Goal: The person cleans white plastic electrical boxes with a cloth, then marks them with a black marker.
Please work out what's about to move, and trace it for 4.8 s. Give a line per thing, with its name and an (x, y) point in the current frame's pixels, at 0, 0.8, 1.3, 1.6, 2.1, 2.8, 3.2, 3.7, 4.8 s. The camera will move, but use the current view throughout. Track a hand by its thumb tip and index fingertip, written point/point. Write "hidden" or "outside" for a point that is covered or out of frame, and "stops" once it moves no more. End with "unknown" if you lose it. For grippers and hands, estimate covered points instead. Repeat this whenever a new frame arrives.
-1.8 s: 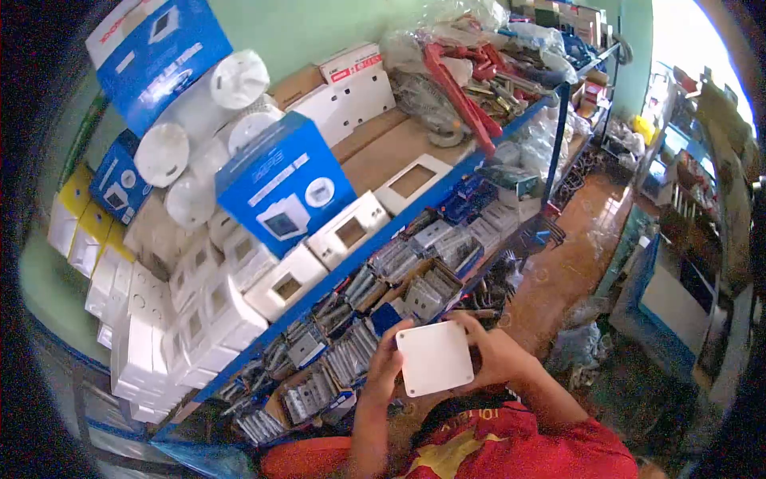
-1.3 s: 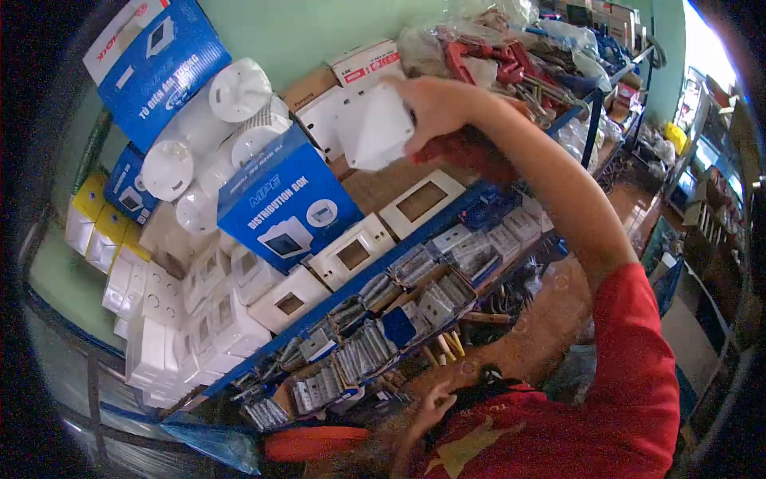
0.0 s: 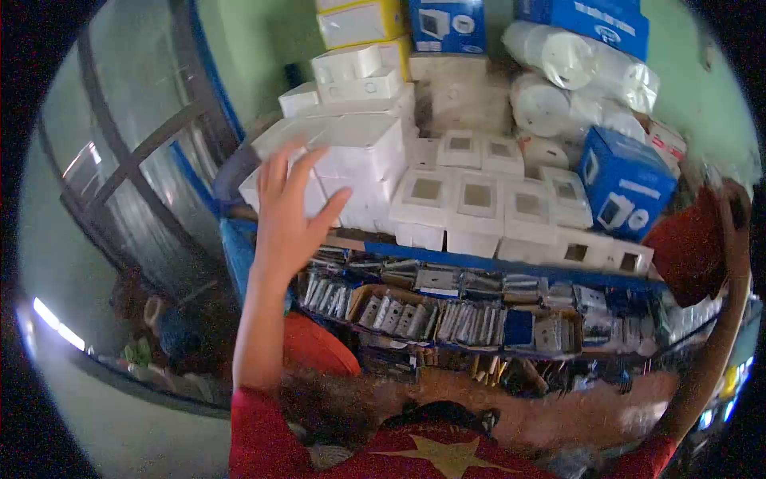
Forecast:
white square junction box: (359, 147) (610, 300) (657, 271) (691, 213) (658, 196) (660, 199) hidden hidden hidden
white square junction box: (285, 138) (285, 138) (285, 138) (285, 138) (285, 138) (285, 138) (285, 138) (285, 138) (442, 236)
dark red cloth: (692, 249) (668, 376) (697, 324) (690, 297) (678, 281) (678, 268) (673, 264) (654, 234) (664, 418)
left hand: (341, 194)/(325, 156) (636, 333)/(656, 324) (677, 321)/(695, 309) (621, 367)/(637, 348) (498, 432)/(490, 419) (500, 423)/(488, 410) (491, 415)/(478, 399) (486, 415)/(483, 400) (482, 321)/(453, 268)
right hand: (724, 200)/(726, 183) (650, 397)/(686, 299) (689, 315)/(703, 282) (704, 240)/(708, 222) (674, 212)/(674, 198) (657, 204)/(652, 177) (654, 193)/(649, 173) (649, 160)/(640, 130) (659, 394)/(699, 334)

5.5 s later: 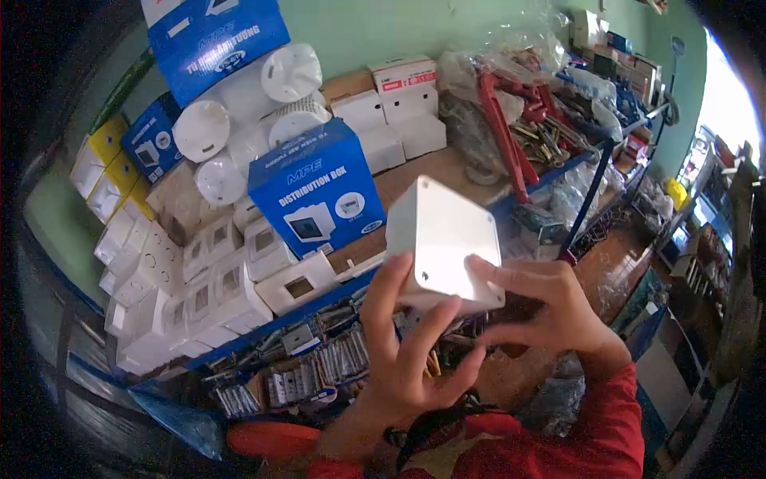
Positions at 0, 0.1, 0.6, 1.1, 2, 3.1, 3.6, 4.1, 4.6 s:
white square junction box: (445, 245) (449, 218) (401, 121) hidden hidden (424, 114) stops
shallow white electrical box: hidden hidden (113, 317) (113, 317) (91, 327) (379, 125) (369, 133) (364, 133) (383, 131)
dark red cloth: (517, 321) (517, 318) (465, 184) (445, 192) (522, 389) (597, 284) (584, 283) (584, 292) (586, 301)
left hand: (478, 345)/(453, 294) (477, 326)/(453, 262) (402, 419)/(398, 388) (241, 449)/(240, 432) (89, 340)/(78, 337) (460, 111)/(412, 98) (447, 116)/(408, 105) (428, 122)/(405, 113) (472, 135)/(442, 106)
right hand: (489, 327)/(473, 260) (491, 288)/(483, 228) (402, 124)/(392, 111) (401, 132)/(383, 116) (558, 235)/(559, 194) (613, 236)/(606, 232) (592, 237)/(585, 236) (592, 245)/(585, 244) (607, 244)/(594, 254)

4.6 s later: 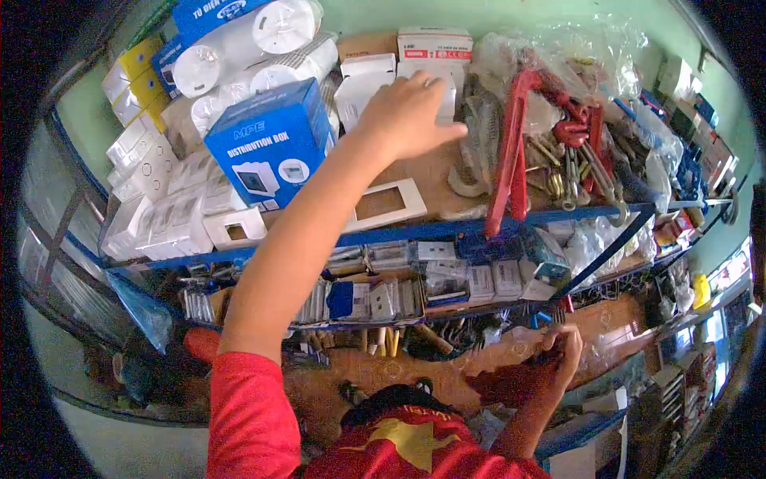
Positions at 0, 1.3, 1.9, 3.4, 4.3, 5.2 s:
dark red cloth: (512, 381) (383, 294) (266, 339) (229, 364) (232, 365) (260, 391)
white faceplate with wide opening: (383, 204) (380, 313) (287, 310) (263, 357) (253, 343) (252, 347)
left hand: (456, 131)/(435, 88) (346, 274)/(385, 278) (218, 297)/(275, 291) (207, 327)/(249, 343) (193, 328)/(229, 332) (187, 327)/(232, 339)
right hand: (574, 333)/(554, 334) (338, 351)/(360, 307) (261, 375)/(258, 342) (227, 357)/(233, 342) (233, 358)/(240, 340) (272, 384)/(275, 365)

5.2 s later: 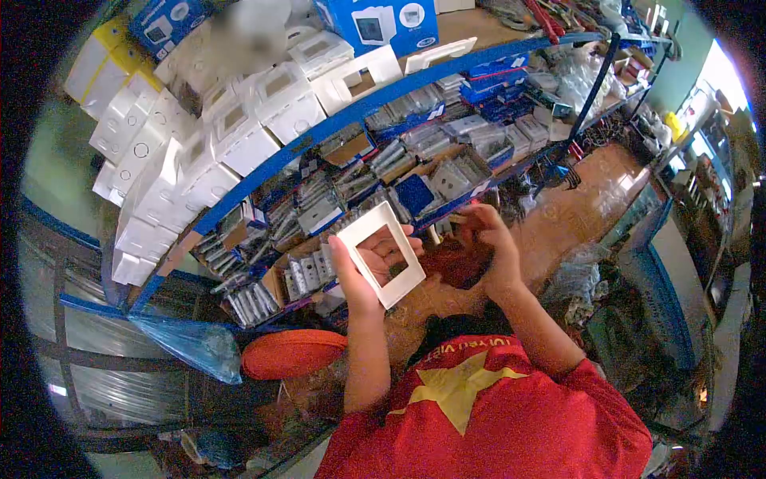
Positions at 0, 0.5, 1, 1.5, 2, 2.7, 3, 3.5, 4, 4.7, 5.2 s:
dark red cloth: (460, 256) (467, 234) (431, 245) (428, 285) (434, 291) (451, 224) (452, 234) (428, 249) (438, 282) (559, 187) (568, 47)
white faceplate with wide opening: (382, 254) (390, 256) (396, 245) (401, 236) (407, 242) (433, 259) (426, 259) (426, 260) (424, 245) (529, 155) (526, 9)
left hand: (321, 239)/(391, 216) (349, 242)/(382, 219) (354, 227)/(394, 209) (347, 233)/(394, 195) (352, 247)/(399, 209) (387, 240)/(428, 217) (380, 228)/(429, 221) (390, 230)/(429, 228) (386, 233)/(432, 223) (521, 145)/(501, 139) (511, 84)/(483, 41)
right hand: (476, 227)/(464, 205) (413, 250)/(414, 230) (419, 249)/(427, 232) (419, 290)/(422, 268) (423, 297)/(424, 279) (436, 224)/(444, 205) (434, 240)/(441, 216) (429, 259)/(427, 231) (443, 298)/(430, 267) (546, 181)/(553, 157) (555, 27)/(550, 23)

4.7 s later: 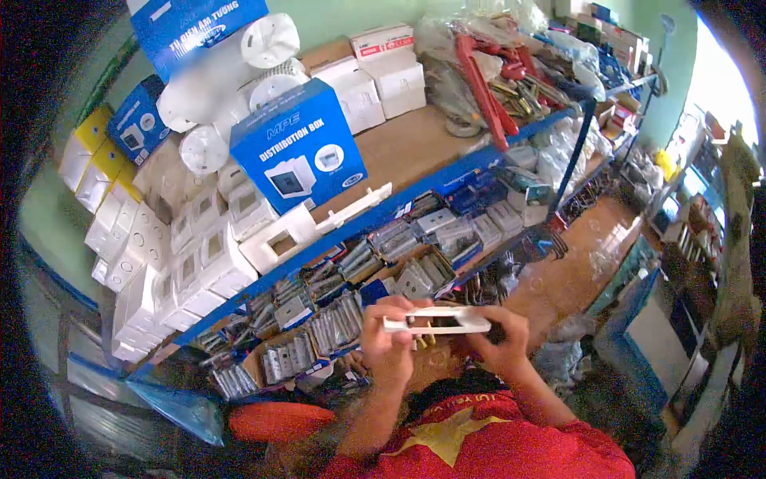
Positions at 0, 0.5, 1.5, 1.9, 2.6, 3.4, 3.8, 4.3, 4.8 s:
dark red cloth: (476, 341) (504, 174) (491, 169) (487, 166) (486, 159) (475, 159) (471, 163) (478, 147) (499, 156)
white faceplate with wide opening: (437, 321) (444, 139) (413, 148) (410, 149) (414, 152) (403, 166) stops
white faceplate with square opening: (354, 208) (354, 208) (352, 196) (347, 197) (349, 197) (344, 200) (343, 202) (346, 195) (346, 195)
left hand: (402, 339)/(401, 312) (416, 251)/(381, 209) (377, 224)/(337, 197) (385, 243)/(359, 216) (379, 241)/(351, 217) (388, 247)/(362, 209) (390, 251)/(361, 212) (295, 227)/(289, 199) (303, 208)/(305, 198)
right hand: (464, 334)/(474, 311) (487, 149)/(484, 142) (451, 142)/(448, 138) (445, 142)/(443, 135) (443, 128)/(441, 126) (427, 135)/(427, 136) (425, 141)/(426, 136) (454, 110)/(448, 97) (490, 116)/(485, 101)

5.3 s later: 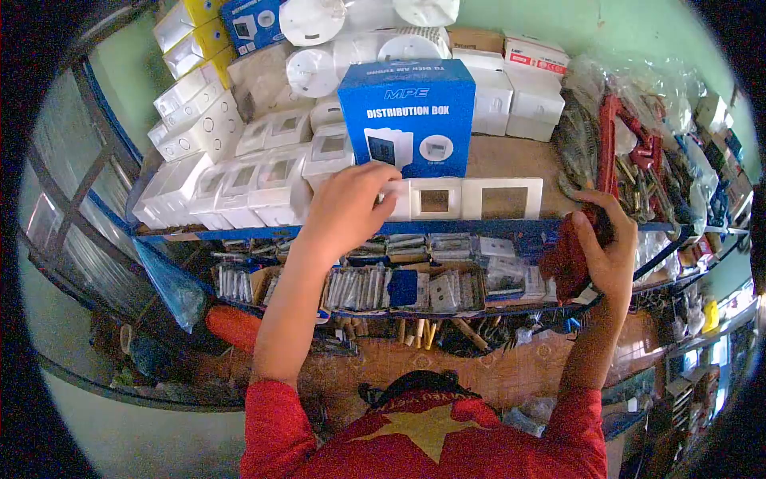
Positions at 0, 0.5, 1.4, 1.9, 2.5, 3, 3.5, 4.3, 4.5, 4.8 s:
open white electrical box: hidden hidden (147, 203) (147, 203) (147, 203) (147, 203) (147, 203) (140, 207) (147, 204) (111, 248)
dark red cloth: (572, 254) (564, 260) (559, 242) (560, 245) (559, 263) (534, 268) (421, 360) (320, 372) (312, 377) (329, 388)
left hand: (398, 197)/(396, 177) (403, 197)/(400, 179) (397, 227)/(391, 202) (387, 242)/(378, 219) (427, 251)/(405, 217) (375, 258)/(366, 239) (142, 245)/(140, 242) (136, 224)/(122, 212) (148, 223)/(135, 204) (93, 275)/(106, 258)
right hand: (578, 213)/(583, 194) (566, 225)/(570, 206) (547, 194)/(554, 191) (543, 202)/(551, 201) (522, 231)/(522, 219) (542, 236)/(545, 211) (442, 330)/(449, 323) (339, 346)/(336, 346) (326, 348)/(326, 349) (354, 359)/(348, 352)

